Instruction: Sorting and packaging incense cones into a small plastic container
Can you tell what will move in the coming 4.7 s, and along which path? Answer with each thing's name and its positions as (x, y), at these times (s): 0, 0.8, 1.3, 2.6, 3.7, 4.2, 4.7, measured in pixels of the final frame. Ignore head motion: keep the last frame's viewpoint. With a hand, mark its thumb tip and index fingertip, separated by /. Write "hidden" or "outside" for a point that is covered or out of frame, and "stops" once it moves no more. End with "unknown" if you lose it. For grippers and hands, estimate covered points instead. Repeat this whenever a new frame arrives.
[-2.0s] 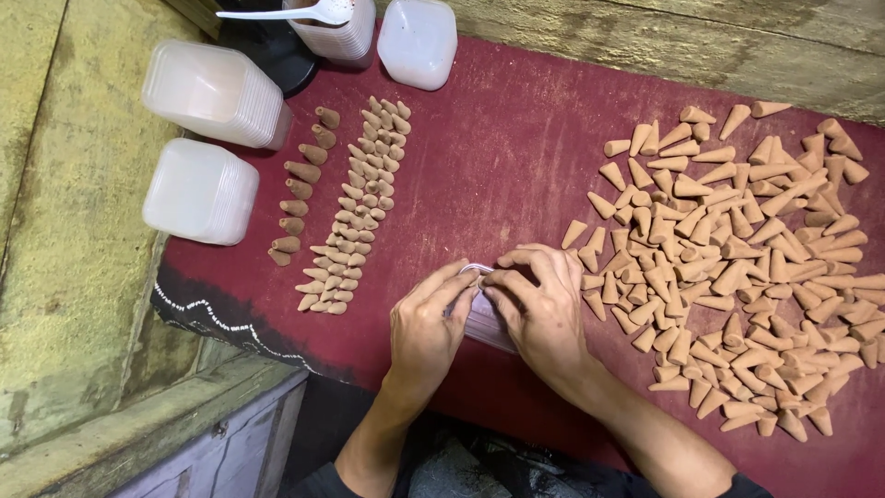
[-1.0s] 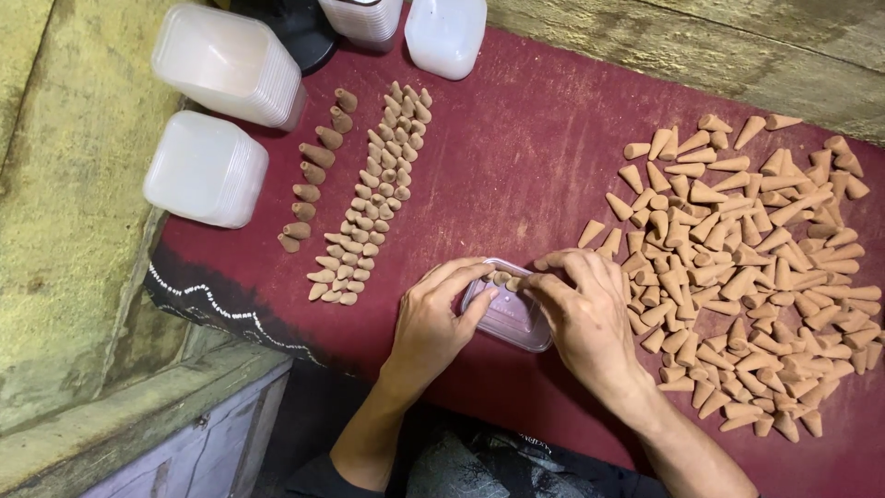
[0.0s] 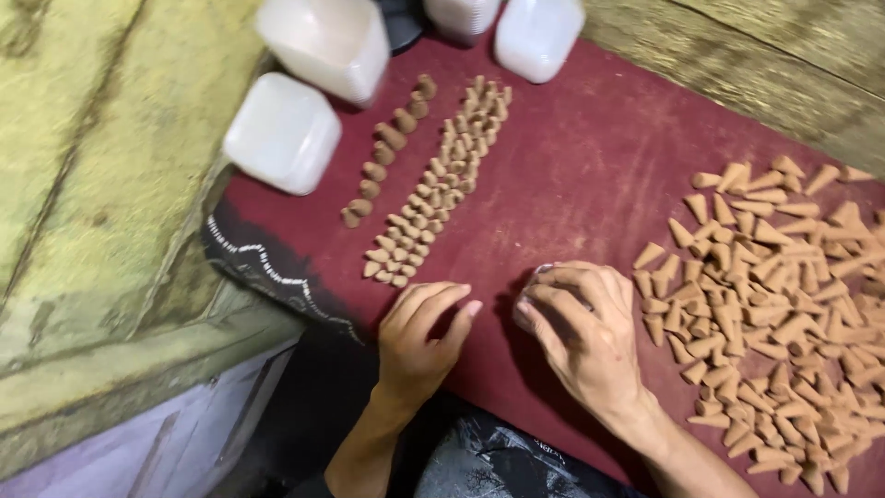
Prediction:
small clear plastic container: (553, 307) (553, 307) (553, 307) (591, 324) (589, 326) (573, 316) (573, 316)
small tan incense cone: (400, 281) (400, 278) (410, 303) hidden (602, 312) (610, 319) (599, 312)
left hand: (473, 299)/(467, 290) (362, 282)/(365, 272) (363, 297)/(368, 291) (596, 302)/(604, 294) (599, 308)/(607, 300) (589, 305)/(593, 291) (491, 307)/(490, 297)
right hand: (518, 305)/(529, 292) (393, 289)/(398, 286) (401, 309)/(404, 309) (604, 313)/(614, 299) (604, 315)/(620, 310) (614, 326)/(629, 318) (591, 328)/(605, 325)

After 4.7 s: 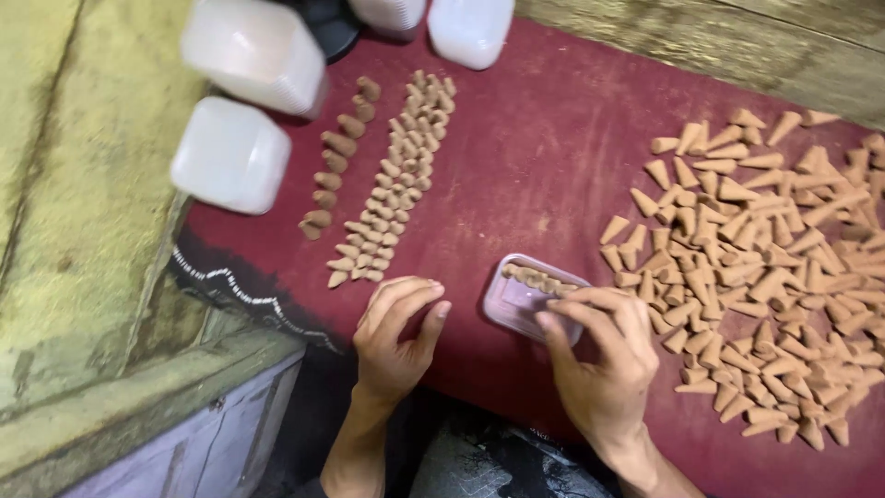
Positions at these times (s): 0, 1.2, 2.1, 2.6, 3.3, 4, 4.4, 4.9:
small tan incense cone: (337, 279) (306, 293) (440, 286) (517, 282) (510, 280) hidden hidden hidden
left hand: (441, 301)/(439, 291) (320, 300)/(314, 288) (505, 322)/(508, 316) (514, 289)/(517, 286) (510, 292)/(511, 277) (502, 292)/(506, 268) (461, 297)/(450, 276) (341, 285)/(331, 273)
right hand: (544, 310)/(556, 305) (329, 305)/(323, 299) (515, 322)/(519, 317) (527, 292)/(526, 294) (518, 292)/(525, 283) (513, 293)/(533, 285) (485, 290)/(506, 286) (368, 287)/(366, 286)

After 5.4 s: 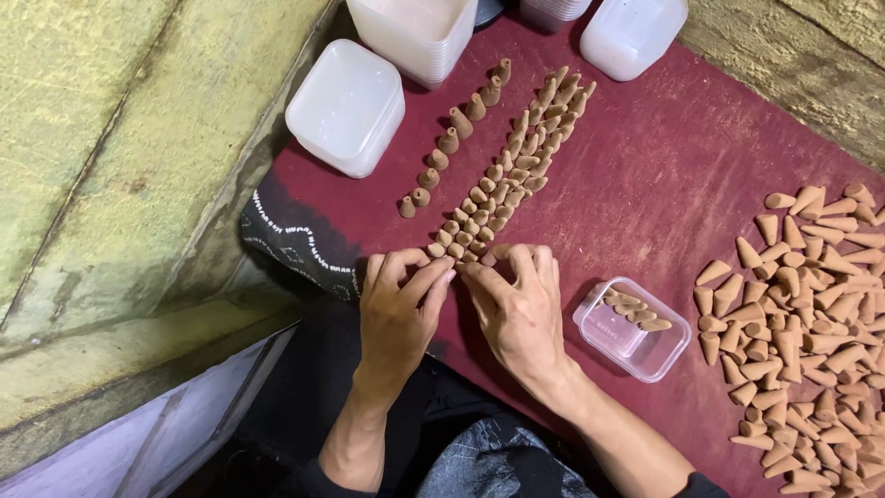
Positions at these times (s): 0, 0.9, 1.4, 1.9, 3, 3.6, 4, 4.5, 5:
small tan incense cone: (462, 267) (638, 347) (635, 324) (633, 324) (628, 320) stops
small tan incense cone: (449, 270) (603, 336) (616, 308) (606, 305) (613, 315) hidden hidden hidden hidden
left hand: (450, 268)/(451, 258) (640, 351)/(646, 343) (651, 327)/(665, 321) (649, 325)/(663, 320) (645, 327)/(652, 314) (627, 322)/(644, 308) (620, 316)/(635, 302) (631, 322)/(640, 310) (637, 326)/(645, 316)
right hand: (468, 276)/(469, 275) (681, 364)/(692, 361) (666, 342)/(677, 333) (657, 332)/(667, 326) (647, 328)/(662, 322) (640, 325)/(646, 325) (627, 316)/(633, 318) (654, 331)/(676, 318) (669, 324)/(670, 322)

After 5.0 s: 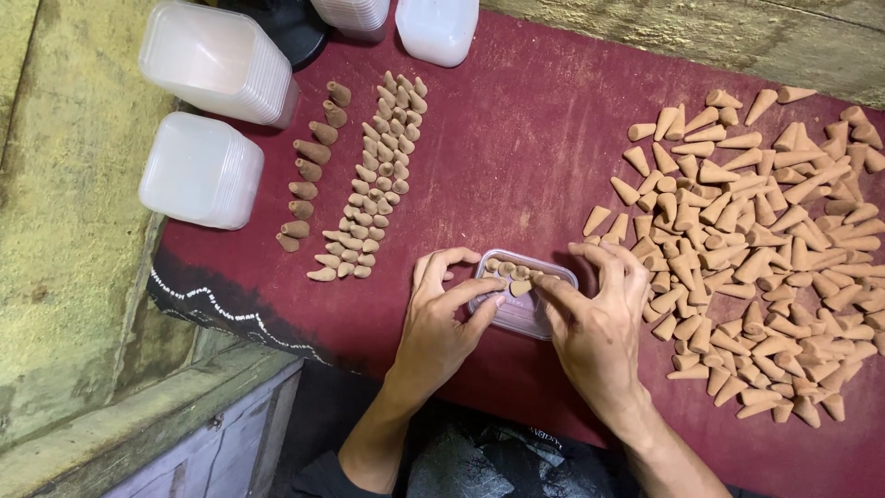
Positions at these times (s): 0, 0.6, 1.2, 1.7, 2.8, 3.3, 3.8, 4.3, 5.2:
small tan incense cone: (322, 274) (322, 274) (322, 274) (322, 274) (314, 274) (313, 287) (454, 311) (546, 301) hidden
left hand: (501, 294)/(504, 283) (505, 291)/(509, 281) (503, 289)/(507, 280) (492, 290)/(498, 276) (291, 286)/(280, 270) (289, 298)/(285, 288) (441, 320)/(446, 315) (554, 310)/(562, 302) (545, 304)/(548, 290)
right hand: (540, 283)/(538, 280) (539, 279)/(532, 285) (525, 290)/(521, 294) (525, 292)/(516, 289) (303, 274)/(307, 272) (308, 296)/(299, 294) (460, 333)/(456, 317) (567, 323)/(565, 304) (556, 316)/(553, 295)

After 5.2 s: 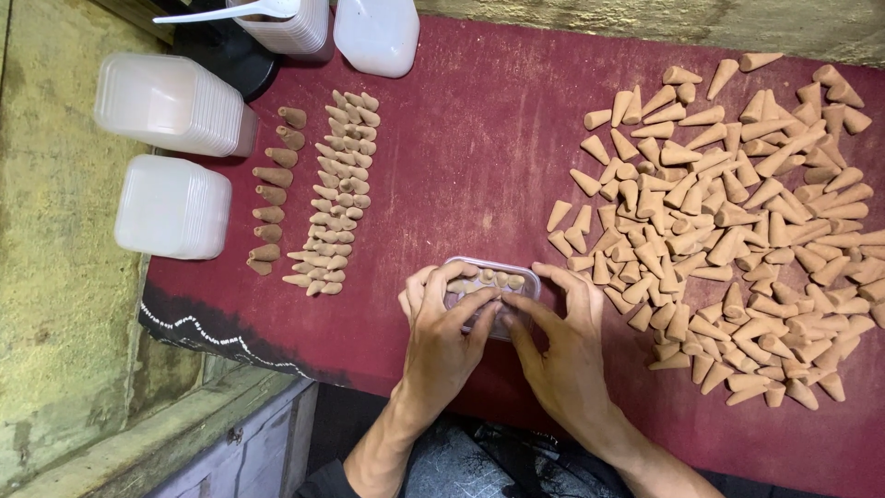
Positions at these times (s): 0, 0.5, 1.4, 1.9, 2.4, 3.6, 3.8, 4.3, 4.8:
small tan incense cone: (332, 288) (332, 288) (332, 288) (327, 286) (362, 310) (518, 297) hidden hidden hidden
small tan incense cone: hidden hidden (279, 296) (279, 292) (329, 311) (506, 299) hidden hidden hidden
left hand: (497, 303)/(498, 289) (494, 308)/(492, 291) (283, 302)/(270, 295) (286, 297)/(275, 290) (339, 321)/(329, 312) (512, 308)/(516, 295) stops
right hand: (507, 315)/(503, 294) (501, 318)/(506, 294) (312, 307)/(307, 298) (312, 296)/(305, 297) (341, 318)/(334, 316) (520, 308)/(520, 302) stops

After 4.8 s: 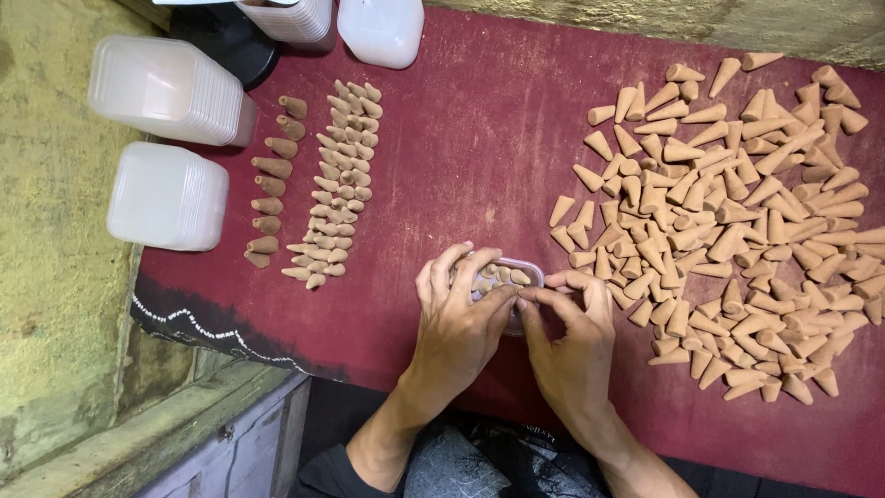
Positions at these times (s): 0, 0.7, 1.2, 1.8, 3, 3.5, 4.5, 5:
small tan incense cone: (315, 281) (315, 281) (315, 281) (315, 281) (315, 281) (315, 283) (416, 313) (463, 315)
left hand: (516, 297)/(517, 292) (505, 300)/(510, 292) (489, 299)/(491, 287) (486, 299)/(491, 287) (354, 308)/(343, 298) (282, 297)/(275, 291) (386, 336)/(390, 326) (448, 315)/(454, 308)
right hand: (523, 299)/(525, 288) (536, 306)/(537, 293) (526, 304)/(528, 293) (521, 305)/(519, 291) (386, 325)/(385, 309) (304, 293)/(300, 291) (407, 332)/(407, 325) (464, 318)/(464, 308)

